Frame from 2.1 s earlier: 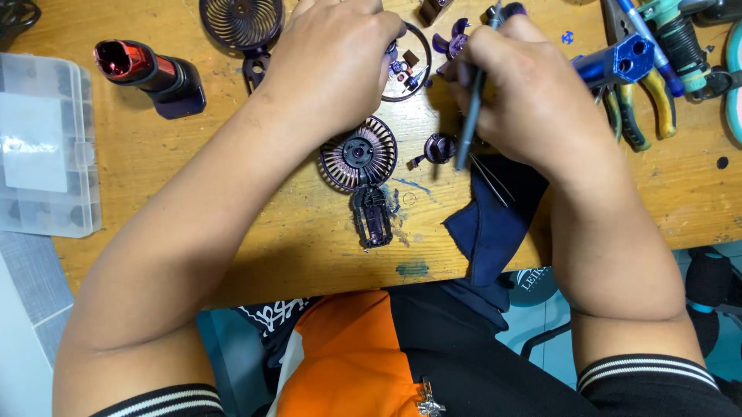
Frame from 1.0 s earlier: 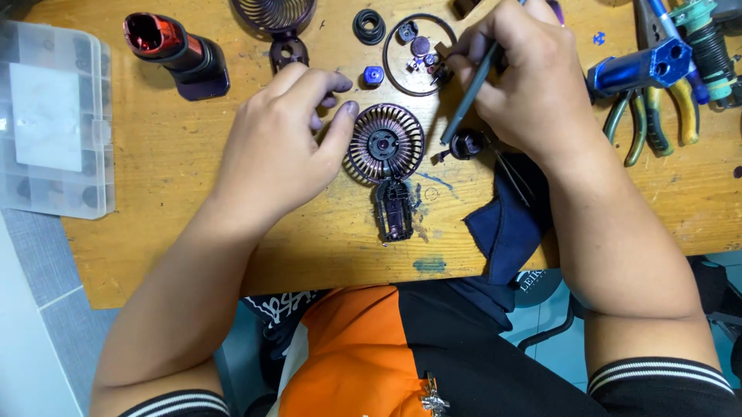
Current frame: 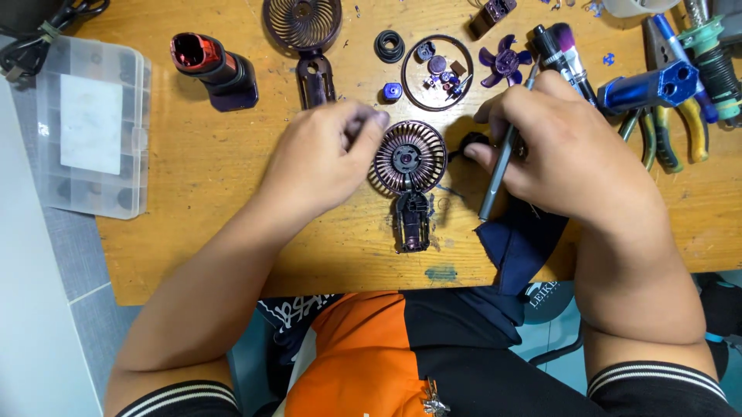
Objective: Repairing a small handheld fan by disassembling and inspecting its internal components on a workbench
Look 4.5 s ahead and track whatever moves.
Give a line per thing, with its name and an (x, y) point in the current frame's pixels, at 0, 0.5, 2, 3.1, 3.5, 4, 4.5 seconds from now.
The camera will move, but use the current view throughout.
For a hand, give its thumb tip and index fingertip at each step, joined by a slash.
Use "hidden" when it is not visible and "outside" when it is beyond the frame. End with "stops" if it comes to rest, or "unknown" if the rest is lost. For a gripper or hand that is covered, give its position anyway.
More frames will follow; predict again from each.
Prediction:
gray precision screwdriver: (508, 145) (513, 165) (508, 154) (548, 156) (558, 141) (550, 150) (535, 96)
small blue cylindrical part: (392, 91) (391, 95) hidden (414, 255) (401, 136) (378, 71) (408, 142)
purple fan housing half with motor mount: (408, 178) (408, 178) (408, 178) (387, 177) (363, 38) outside (333, 8)
left hand: (384, 122)/(381, 123) (388, 112)/(392, 75) unknown
right hand: (476, 156)/(501, 128) (475, 137)/(478, 127) (459, 119)/(464, 102) (500, 108)/(493, 84) (516, 95)/(510, 76) (505, 101)/(498, 79) (575, 67)/(544, 42)

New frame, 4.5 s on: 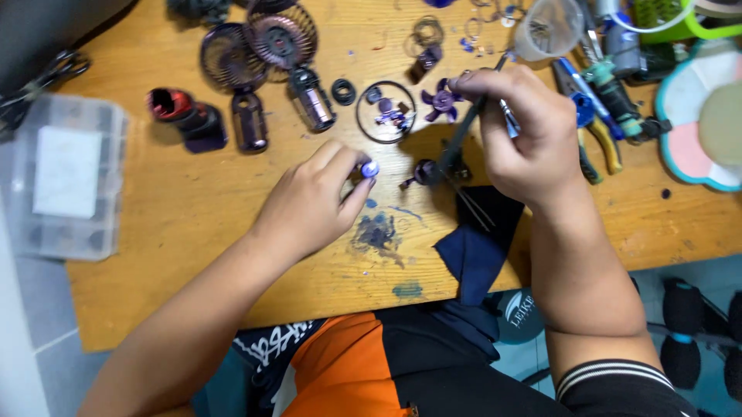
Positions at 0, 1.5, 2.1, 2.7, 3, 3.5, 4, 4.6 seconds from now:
gray precision screwdriver: (464, 125) (455, 215) (469, 210) stops
small dark plastic piece: hidden hidden (452, 152) (484, 130) (473, 122) (396, 116) (384, 120) (381, 123)
left hand: (367, 179)/(364, 161) (366, 189)/(375, 171) (367, 191)/(369, 173) stops
right hand: (493, 101)/(464, 83) (425, 220)/(426, 213) (453, 159)/(459, 132) (490, 133)/(494, 118) (482, 127)/(484, 111) (401, 128)/(404, 103) (393, 131)/(398, 97) (471, 151)/(464, 128)

